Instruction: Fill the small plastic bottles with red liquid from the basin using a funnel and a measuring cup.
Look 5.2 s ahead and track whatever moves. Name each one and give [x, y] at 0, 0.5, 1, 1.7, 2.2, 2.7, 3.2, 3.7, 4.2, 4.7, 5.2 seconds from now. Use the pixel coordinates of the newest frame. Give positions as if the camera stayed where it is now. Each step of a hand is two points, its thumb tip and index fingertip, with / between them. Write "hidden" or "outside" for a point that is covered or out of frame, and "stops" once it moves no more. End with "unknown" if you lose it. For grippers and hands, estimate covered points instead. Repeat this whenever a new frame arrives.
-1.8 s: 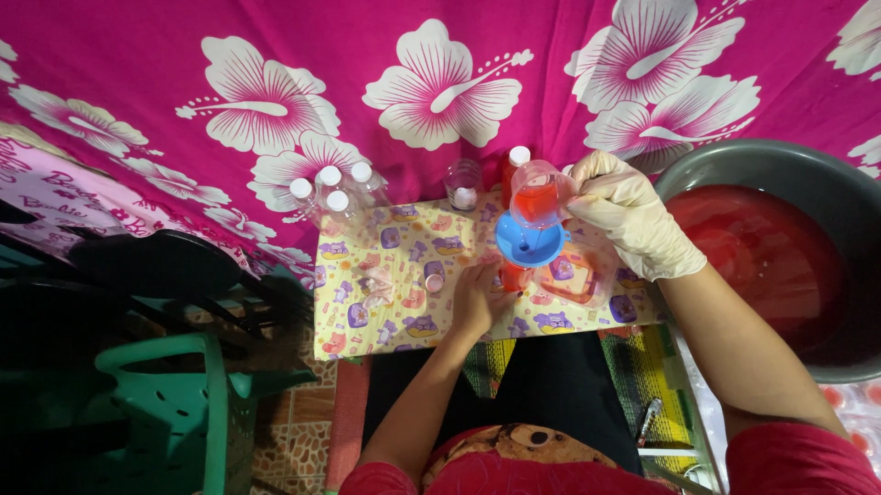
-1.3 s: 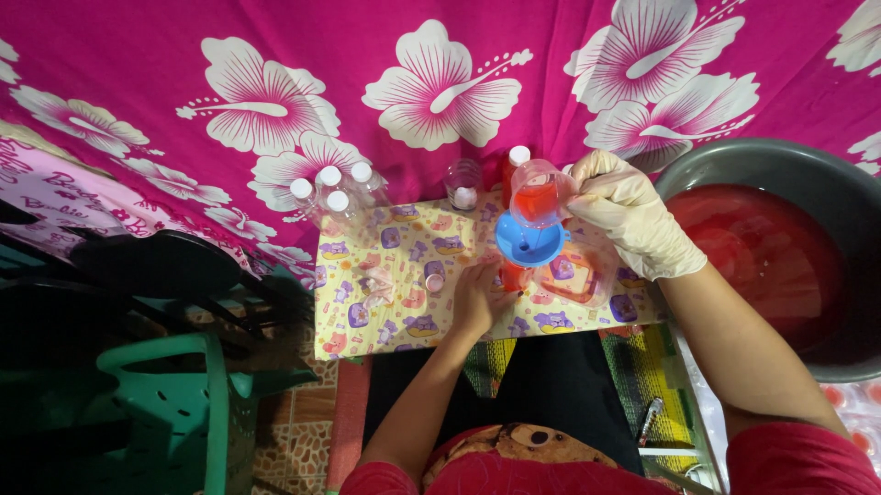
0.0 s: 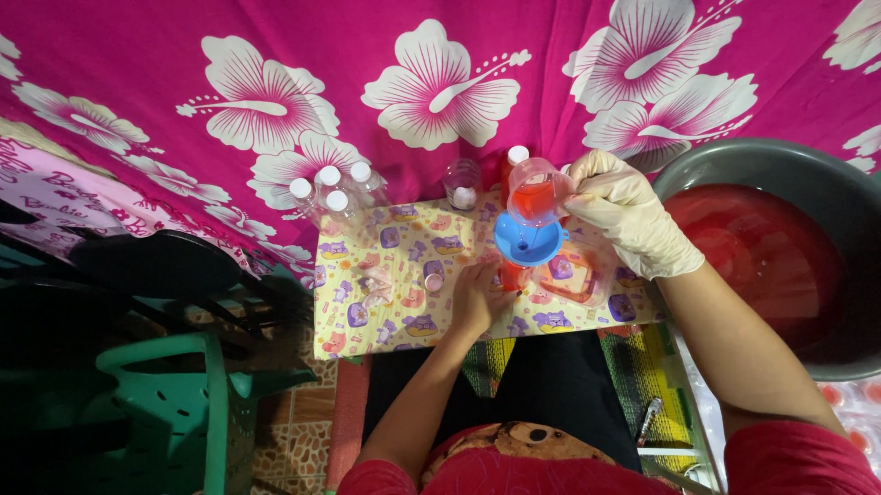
right hand: [562, 203]/[581, 221] [562, 201]/[582, 218] [551, 202]/[567, 219] [560, 197]/[575, 214] [557, 199]/[574, 215] [559, 195]/[575, 212] [561, 200]/[575, 214] [549, 205]/[561, 219] [551, 194]/[568, 203] [554, 205]/[571, 218] [560, 202]/[577, 220]

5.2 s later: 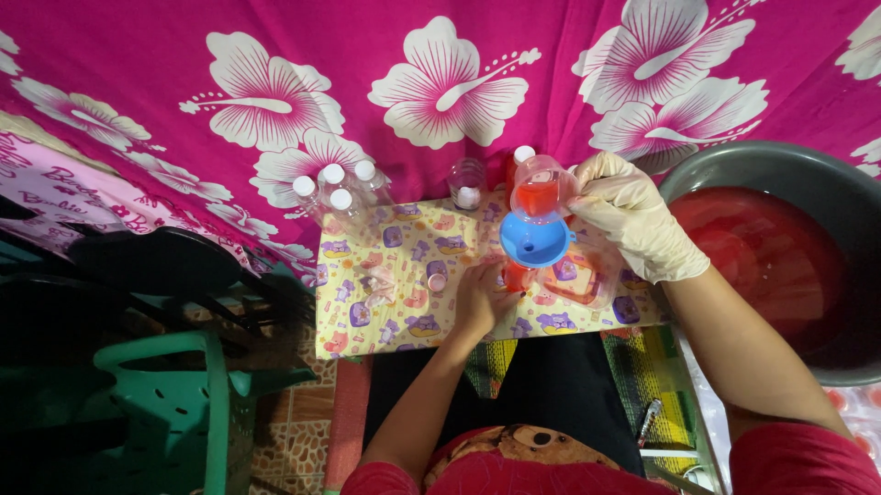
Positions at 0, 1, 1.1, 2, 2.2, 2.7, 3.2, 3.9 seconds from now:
clear plastic measuring cup: [540, 188] [544, 177] [544, 177] [555, 170] [557, 167] [558, 167] [561, 164] [573, 155]
right hand: [566, 202]/[583, 220] [572, 195]/[577, 209] [571, 194]/[578, 210] [577, 186]/[586, 204] [580, 184]/[588, 203] [580, 184]/[590, 203] [587, 181]/[598, 201] [595, 174]/[603, 188]

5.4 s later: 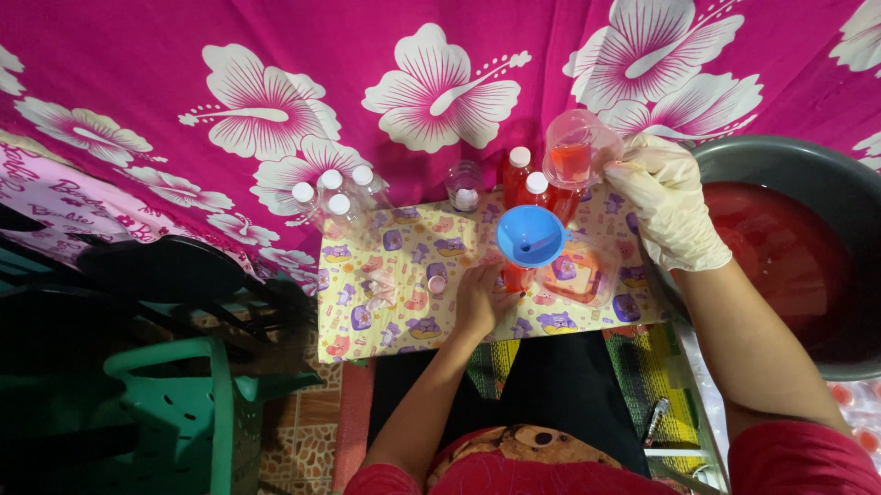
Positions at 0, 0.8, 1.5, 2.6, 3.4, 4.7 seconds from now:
clear plastic measuring cup: [575, 148] [558, 162] [549, 170] [554, 165] [559, 162] [546, 179]
right hand: [601, 167]/[613, 186] [582, 178]/[595, 197] [575, 187]/[586, 205] [578, 181]/[591, 200] [582, 177]/[596, 199] [570, 191]/[579, 212]

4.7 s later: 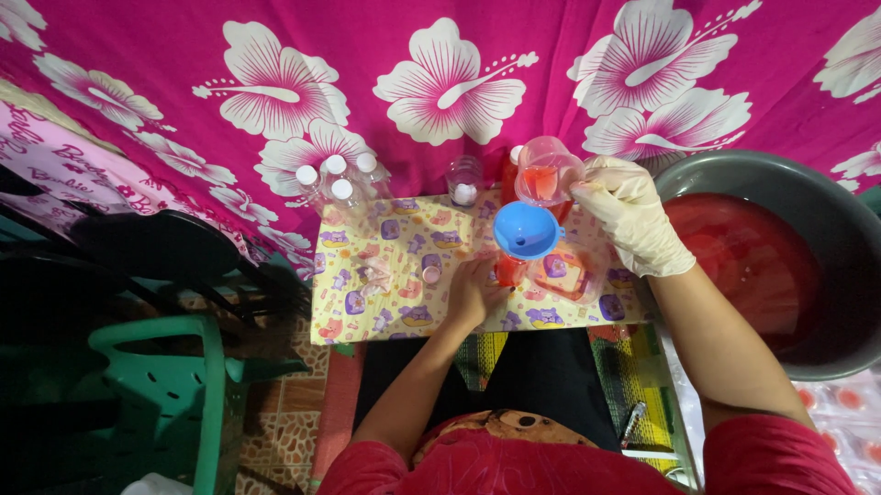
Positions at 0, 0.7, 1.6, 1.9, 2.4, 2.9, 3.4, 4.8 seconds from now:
left hand: [514, 289]/[499, 258] [518, 289]/[502, 258] [542, 291]/[536, 295] [547, 290]/[540, 294] [549, 292]/[543, 297] [542, 292]/[538, 296] [546, 295]/[541, 301] [550, 299]/[546, 301]

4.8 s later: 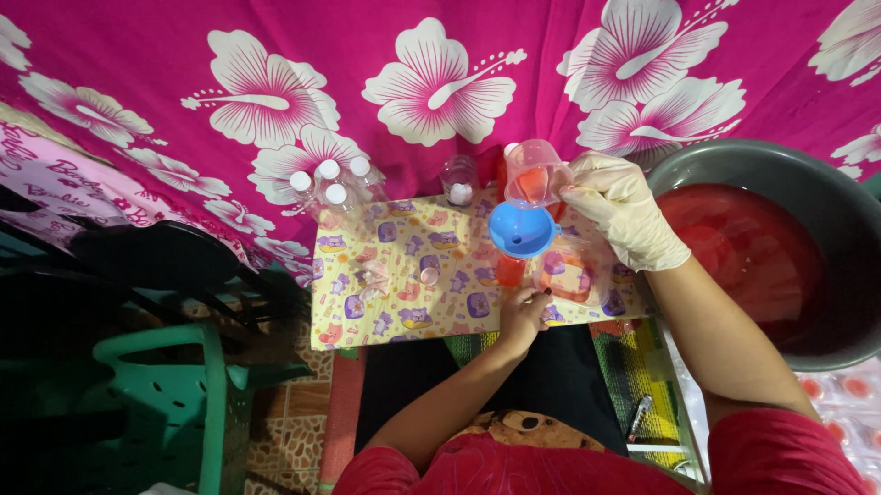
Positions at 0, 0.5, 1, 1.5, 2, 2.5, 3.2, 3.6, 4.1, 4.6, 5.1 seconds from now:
clear plastic measuring cup: [533, 173] [536, 176] [541, 174] [545, 173] [553, 172] [564, 166] [546, 209] [545, 209] [548, 203] [543, 207] [544, 213]
left hand: [548, 293]/[545, 295] [543, 289]/[540, 289] [548, 302]/[545, 294] [500, 280]/[492, 267] [522, 288]/[510, 246] [524, 296]/[514, 250] [523, 300]/[514, 256] stops
right hand: [555, 191]/[567, 207] [559, 196]/[570, 211] [565, 195]/[570, 206] [567, 195]/[572, 204] [573, 203]/[583, 204] [591, 202]/[599, 192] [571, 231]/[572, 199] [565, 235]/[570, 219] [570, 231]/[574, 212] [563, 237]/[568, 216] [566, 241]/[569, 223]

